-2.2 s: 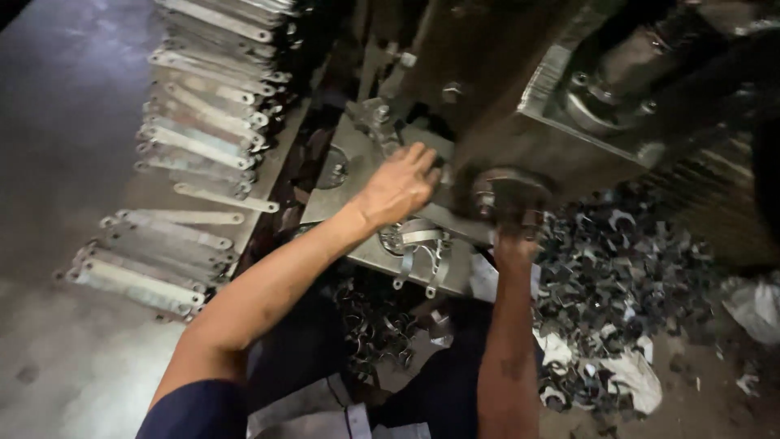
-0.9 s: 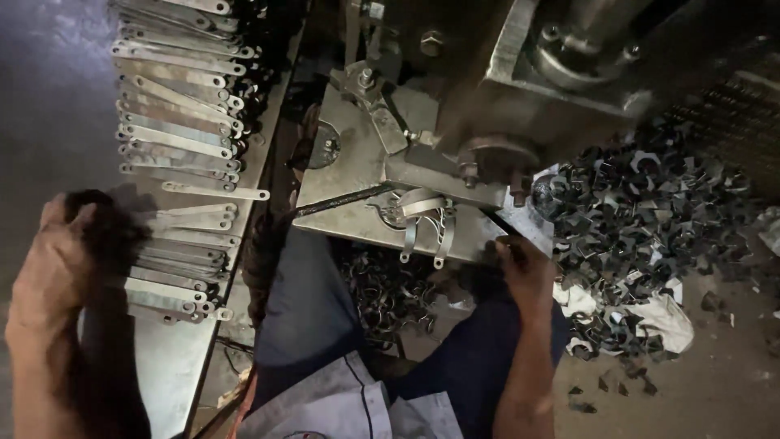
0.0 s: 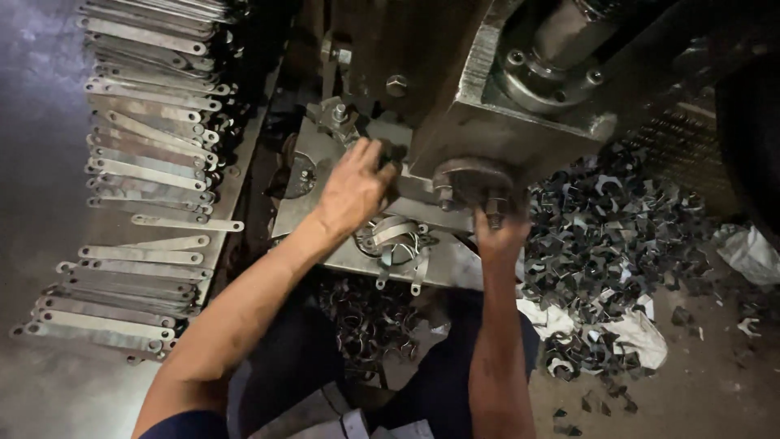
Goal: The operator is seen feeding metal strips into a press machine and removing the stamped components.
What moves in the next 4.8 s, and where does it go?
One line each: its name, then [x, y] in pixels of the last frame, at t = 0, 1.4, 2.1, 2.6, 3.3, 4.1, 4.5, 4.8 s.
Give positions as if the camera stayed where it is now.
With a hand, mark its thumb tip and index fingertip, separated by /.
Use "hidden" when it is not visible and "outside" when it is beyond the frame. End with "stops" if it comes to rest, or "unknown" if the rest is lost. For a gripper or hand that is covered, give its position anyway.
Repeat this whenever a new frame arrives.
flat metal strip: [141, 255] [169, 235] [432, 179] hidden hidden hidden hidden hidden
flat metal strip: hidden hidden [147, 255] [147, 255] [181, 250] [373, 236] [432, 180] hidden
left hand: [386, 181]/[393, 168] [147, 219]/[145, 213] [390, 168]/[402, 160] [324, 216]/[341, 188] [88, 262]/[105, 247] [349, 200]/[355, 190] [388, 176]/[395, 163] [383, 176]/[387, 157]
right hand: [480, 205]/[499, 191] [468, 265]/[473, 259] [478, 205]/[484, 199] [499, 203]/[509, 193] [477, 267]/[478, 259] [434, 217]/[440, 200] [488, 198]/[510, 188] [479, 188]/[484, 177]

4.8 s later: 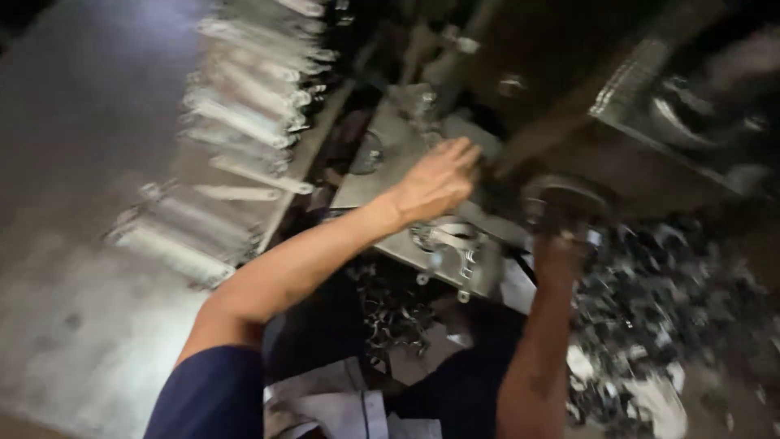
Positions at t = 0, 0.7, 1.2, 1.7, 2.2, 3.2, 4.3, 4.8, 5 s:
flat metal strip: [213, 211] [227, 224] [440, 223] [491, 206] hidden hidden hidden hidden hidden
flat metal strip: hidden hidden [217, 219] [217, 219] [217, 219] [452, 241] hidden hidden hidden
flat metal strip: hidden hidden hidden hidden hidden [221, 236] [219, 230] [250, 207] [342, 227]
left hand: [450, 189]/[457, 172] [177, 202]/[186, 188] [406, 212]/[412, 205] [461, 193]/[470, 177] [349, 220]/[367, 201] [438, 207]/[445, 196] [174, 214]/[180, 206] [197, 208]/[202, 184] [336, 206]/[349, 192]
right hand: [531, 219]/[538, 209] [529, 308]/[534, 303] [480, 242]/[496, 249] [535, 234]/[555, 226] [567, 280]/[582, 269] [486, 245]/[504, 229] [513, 292]/[524, 285] [515, 292]/[519, 289] [502, 282]/[506, 273]

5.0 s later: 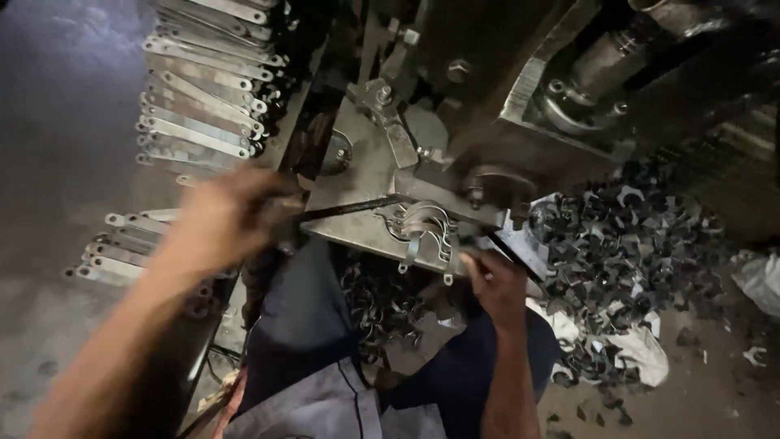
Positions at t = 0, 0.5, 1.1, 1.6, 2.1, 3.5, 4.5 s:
flat metal strip: [283, 229] [451, 176] hidden hidden hidden hidden hidden
flat metal strip: hidden [142, 245] [142, 245] [164, 259] [175, 247] hidden hidden
flat metal strip: hidden hidden hidden hidden [156, 250] [156, 250] [276, 232]
left hand: [278, 209]/[288, 193] [409, 158]/[415, 155] [344, 203]/[366, 181] [106, 240]/[118, 229] [107, 239]/[111, 216] [269, 201]/[287, 176] [258, 215]/[258, 198]
right hand: [465, 252]/[467, 242] [480, 206]/[474, 213] [528, 216]/[538, 204] [480, 253]/[486, 249] [474, 252]/[479, 245] [534, 211]/[534, 204] [445, 224]/[454, 215]

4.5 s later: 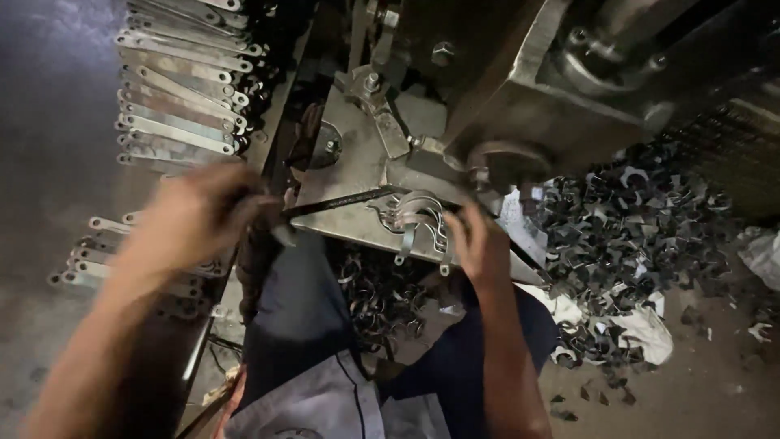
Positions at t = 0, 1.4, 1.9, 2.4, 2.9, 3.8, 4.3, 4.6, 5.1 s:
flat metal strip: hidden [179, 214] [228, 201] [445, 174] hidden hidden hidden hidden hidden
bunch of flat metal strips: [132, 271] [132, 271] [132, 271] [132, 271] [132, 271] [143, 283] [183, 232] [175, 227] [183, 212]
flat metal strip: hidden hidden hidden hidden hidden hidden [157, 246] [156, 241] [185, 241]
left hand: [260, 209]/[260, 192] [125, 225]/[123, 207] [207, 212]/[215, 184] [417, 145]/[417, 140] [400, 163]/[398, 154] [135, 251]/[132, 213] [235, 220]/[213, 173] [226, 230]/[205, 179] [134, 252]/[122, 228]
right hand: [448, 218]/[458, 209] [478, 256]/[484, 246] [465, 251]/[469, 244] [478, 203]/[477, 197] [519, 186]/[520, 173] [501, 235]/[510, 233] stops

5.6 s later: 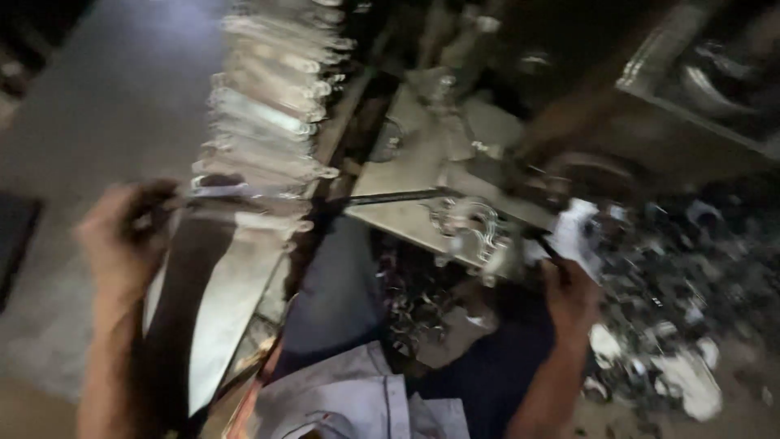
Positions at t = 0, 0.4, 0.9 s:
flat metal strip: [238, 193] [404, 232] [504, 181]
left hand: [176, 211]/[171, 188] [392, 187]/[399, 175] [463, 157]/[474, 150]
right hand: [547, 262]/[554, 260] [493, 202]/[524, 180] [555, 210]/[568, 198]

